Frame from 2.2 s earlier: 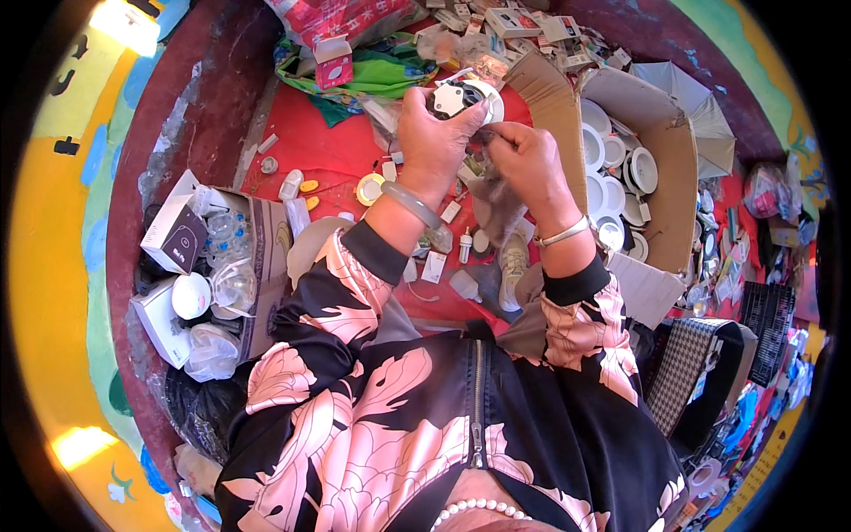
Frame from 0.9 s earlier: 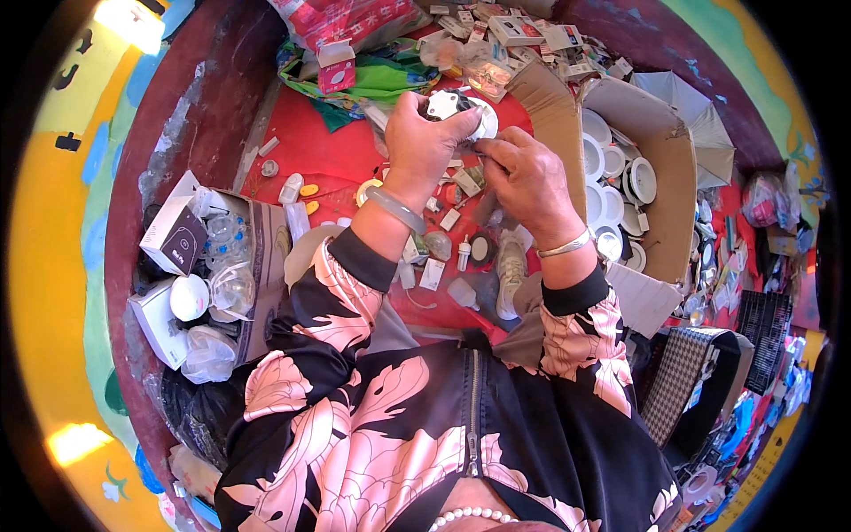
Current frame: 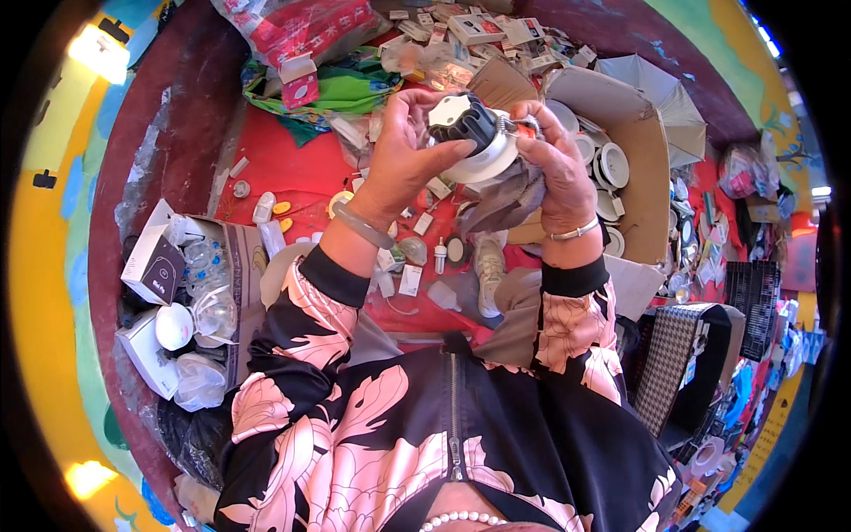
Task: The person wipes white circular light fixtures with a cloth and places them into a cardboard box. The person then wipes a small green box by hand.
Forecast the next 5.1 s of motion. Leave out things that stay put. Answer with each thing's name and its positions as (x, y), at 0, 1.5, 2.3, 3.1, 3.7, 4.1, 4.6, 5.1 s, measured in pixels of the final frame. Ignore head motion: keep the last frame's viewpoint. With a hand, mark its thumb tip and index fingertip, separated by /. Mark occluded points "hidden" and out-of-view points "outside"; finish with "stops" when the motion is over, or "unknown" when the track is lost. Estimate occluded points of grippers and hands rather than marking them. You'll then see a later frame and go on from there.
white round light fixture with black finned back: (473, 138) (436, 122) (420, 114) (434, 123) (424, 121) (432, 127) (432, 131) (420, 118)
grey cloth: (505, 199) (480, 203) (513, 200) (483, 191) (479, 209) (488, 213) (491, 202) (482, 191)
left hand: (470, 143)/(442, 84) (459, 146)/(430, 92) (435, 124)/(407, 83) (458, 141)/(429, 91) (452, 146)/(419, 92) (454, 148)/(427, 96) (452, 152)/(421, 97) (442, 131)/(407, 86)
right hand: (521, 137)/(516, 114) (484, 140)/(480, 112) (532, 147)/(507, 138) (494, 143)/(482, 118) (487, 152)/(472, 111) (486, 158)/(468, 116) (496, 156)/(471, 126) (493, 158)/(470, 118)

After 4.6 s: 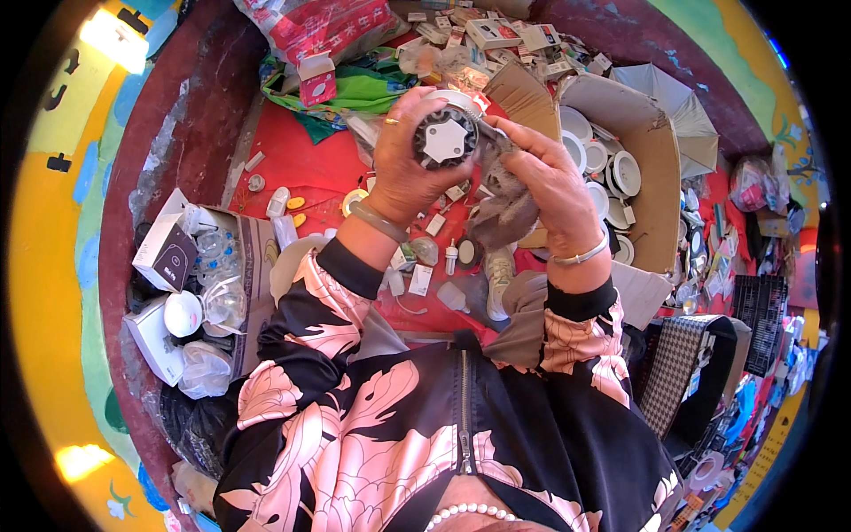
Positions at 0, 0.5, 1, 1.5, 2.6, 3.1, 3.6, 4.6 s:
white round light fixture with black finned back: (447, 132) (436, 119) (443, 127) (415, 104) (427, 107) (454, 129) (410, 105) (453, 121)
grey cloth: (503, 202) (494, 191) (488, 210) (431, 231) (465, 212) (473, 185) (519, 174) (499, 144)
left hand: (466, 153)/(438, 98) (457, 132)/(424, 88) (469, 147)/(437, 98) (415, 94)/(408, 86) (446, 111)/(419, 88) (474, 151)/(460, 105) (373, 91)/(425, 86) (419, 102)/(455, 101)
right hand: (508, 158)/(485, 128) (506, 159)/(484, 120) (490, 156)/(485, 118) (429, 205)/(420, 186) (460, 170)/(448, 149) (481, 138)/(470, 121) (551, 110)/(539, 103) (516, 115)/(519, 85)

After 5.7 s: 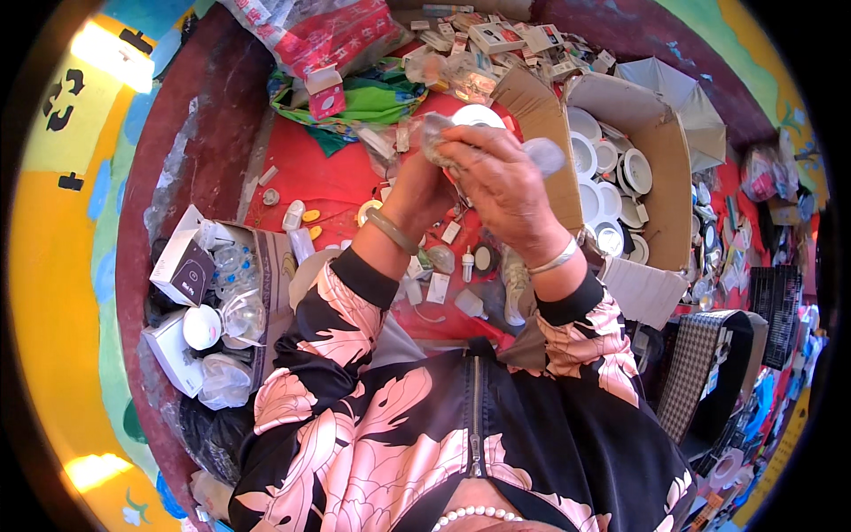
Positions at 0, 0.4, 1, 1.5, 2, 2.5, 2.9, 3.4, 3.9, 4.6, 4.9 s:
white round light fixture with black finned back: (476, 122) (473, 137) (439, 122) (441, 128) (453, 144) (578, 93) (581, 98) (554, 99) (622, 107) (664, 176) (645, 137)
grey cloth: (439, 144) (513, 166) (477, 191) (517, 190) (481, 200) (560, 181) (557, 184) (519, 184) (466, 183) (459, 188) (459, 169)
left hand: (440, 124)/(472, 125) (437, 114)/(470, 114) (402, 107)/(444, 101) (403, 110)/(445, 104) (419, 130)/(447, 123) (438, 134)/(443, 155) (438, 136)/(443, 152) (500, 200)/(516, 176) (467, 147)/(471, 151) (458, 157)/(462, 156) (452, 153)/(452, 152)
right hand: (467, 163)/(454, 144) (526, 124)/(522, 106) (510, 145)/(497, 130) (516, 141)/(505, 139) (464, 159)/(460, 168) (589, 118)/(573, 113) (591, 123)/(576, 121) (554, 120)/(540, 120) (630, 126)/(620, 124) (669, 185)/(664, 187) (646, 143)/(641, 144)

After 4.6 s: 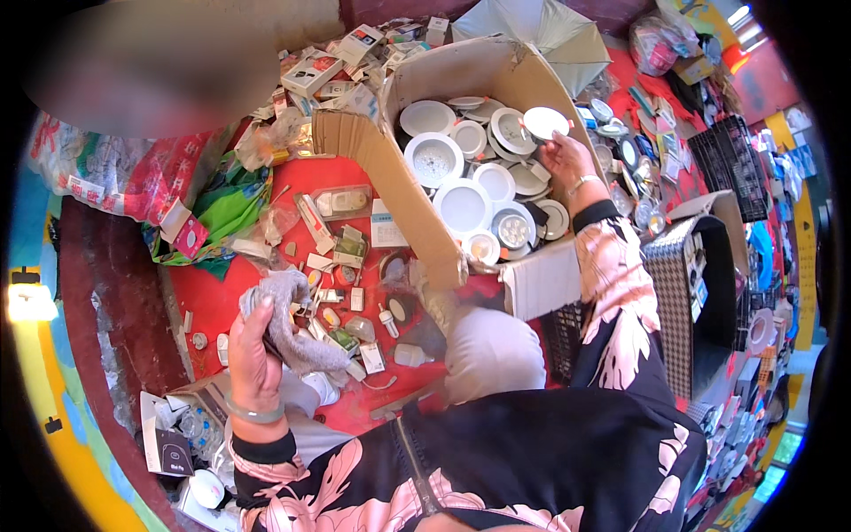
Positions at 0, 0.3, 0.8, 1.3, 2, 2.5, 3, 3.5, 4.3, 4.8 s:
white round light fixture with black finned back: (545, 124) (508, 87) (496, 102) (524, 106) (493, 97) stops
grey cloth: (290, 323) (293, 285) (305, 255) (312, 253) (316, 281) (336, 313) (331, 338) (284, 322) (335, 276) (255, 273)
left hand: (269, 299)/(278, 284) (276, 277)/(281, 268) (289, 252)/(294, 246) (292, 258)/(296, 252) (306, 277)/(309, 262) (358, 322)/(366, 314) (310, 336)/(321, 325) (251, 298)/(259, 289) (333, 322)/(323, 274) (217, 279)/(235, 248)
right hand: (555, 131)/(550, 137) (513, 94)/(508, 98) (492, 105)/(487, 104) (492, 114)/(486, 111) (446, 111)/(440, 115) (367, 321)/(331, 300) (353, 325)/(347, 317) (320, 331)/(318, 312) (343, 241)/(324, 234) (322, 309)/(284, 279)

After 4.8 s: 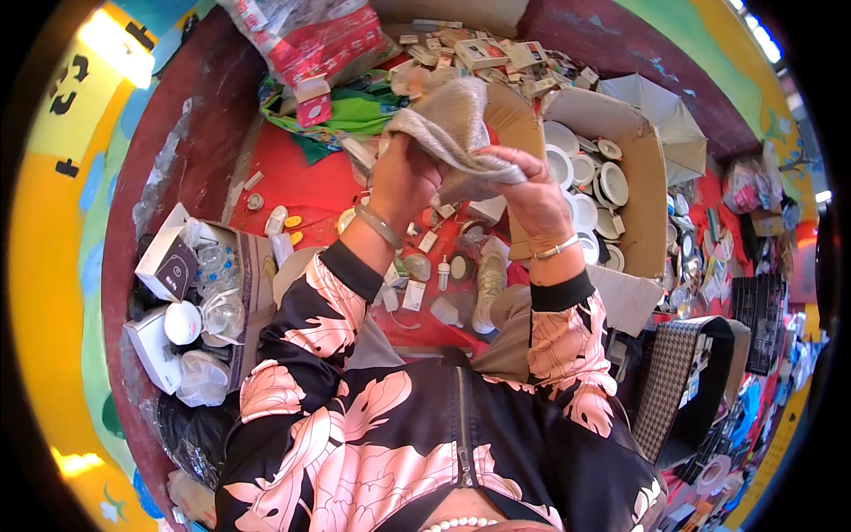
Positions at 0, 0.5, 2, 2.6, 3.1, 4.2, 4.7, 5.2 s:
grey cloth: (455, 133) (436, 134) (537, 179) (536, 198) (515, 182) (482, 135) (491, 142) (499, 171)
small green and white box: (396, 273) (396, 273) (396, 273) (399, 274) (398, 208) (464, 190) (459, 153) (472, 174)
left hand: (407, 121)/(437, 112) (384, 116)/(421, 103) (388, 249)/(379, 260) (394, 270)/(384, 271) (390, 207)/(396, 203) (438, 143)/(470, 155) (466, 168)/(451, 118) (465, 188)/(444, 141)
right hand: (499, 182)/(481, 147) (446, 162)/(440, 147) (576, 133)/(555, 125) (562, 150)/(543, 147) (550, 136)/(529, 129) (499, 125)/(488, 121) (506, 145)/(500, 122) (508, 138)/(488, 135)

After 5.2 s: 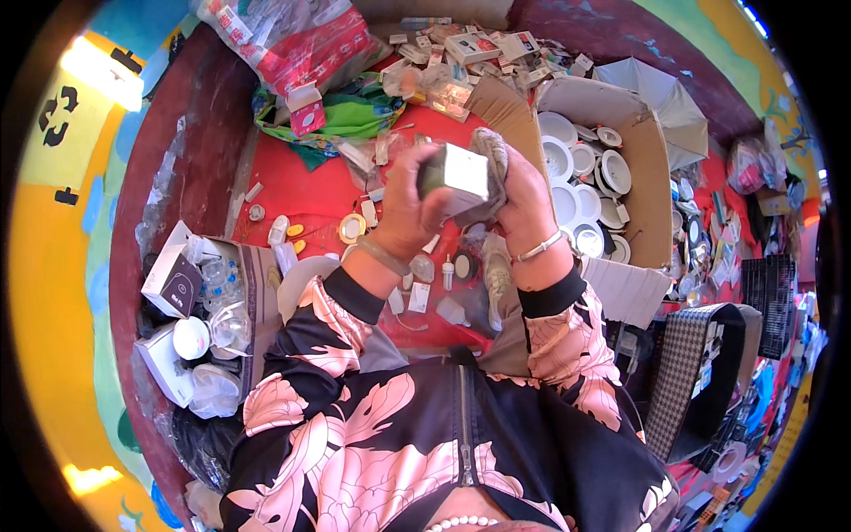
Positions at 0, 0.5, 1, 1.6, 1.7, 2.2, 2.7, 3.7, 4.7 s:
grey cloth: (489, 170) (441, 152) (499, 146) (466, 137) (485, 134) (509, 147) (477, 165) (444, 147) (433, 149)
small green and white box: (453, 180) (445, 167) (437, 156) (438, 165) (445, 167) (433, 148) (443, 169) hidden hidden
left hand: (452, 193)/(429, 145) (397, 138)/(428, 130) (419, 144)/(443, 137) (417, 140)/(438, 131) (424, 145)/(444, 134) (454, 175)/(426, 121) (463, 196)/(447, 142) (416, 140)/(433, 130) (397, 140)/(425, 130)
right hand: (496, 136)/(476, 135) (429, 169)/(442, 135) (517, 130)/(511, 116) (455, 151)/(466, 128) (475, 141)/(485, 123) (528, 136)/(520, 117) (478, 144)/(475, 127) (439, 162)/(450, 125) (422, 174)/(442, 135)

